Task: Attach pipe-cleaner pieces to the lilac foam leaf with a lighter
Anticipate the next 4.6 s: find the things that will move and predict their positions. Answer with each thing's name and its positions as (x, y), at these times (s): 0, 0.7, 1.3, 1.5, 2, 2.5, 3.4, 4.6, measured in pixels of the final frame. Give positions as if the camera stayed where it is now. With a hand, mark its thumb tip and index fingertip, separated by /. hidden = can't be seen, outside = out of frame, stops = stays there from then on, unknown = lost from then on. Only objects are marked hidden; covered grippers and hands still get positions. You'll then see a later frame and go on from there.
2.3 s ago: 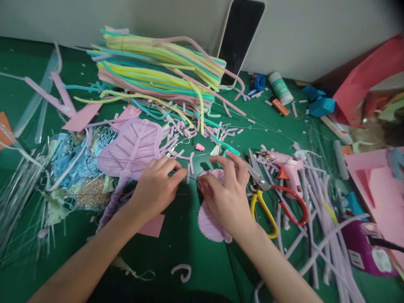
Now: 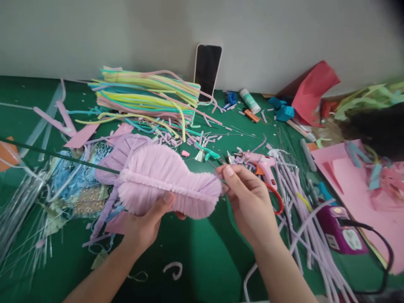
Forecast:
fluffy lilac pipe-cleaner leaf with green wire stem: (169, 185) (172, 183) (168, 184) (182, 194) (186, 201) (194, 208) stops
long thin lilac pipe cleaner: (256, 150) (263, 145) (275, 151) (276, 151) (277, 157) (276, 128) (284, 105) (299, 111)
left hand: (168, 195)/(173, 198) (174, 190)/(174, 190) (169, 187)/(167, 183) (185, 195)/(184, 198) (171, 186)/(165, 191) (208, 187)/(209, 191) (208, 188)/(211, 194) (208, 178)/(206, 189)
right hand: (225, 170)/(220, 173) (227, 165)/(224, 174) (259, 155)/(252, 164) (252, 157)/(246, 171) (237, 168)/(232, 182) (221, 169)/(223, 183) (230, 161)/(228, 171) (239, 157)/(238, 166)

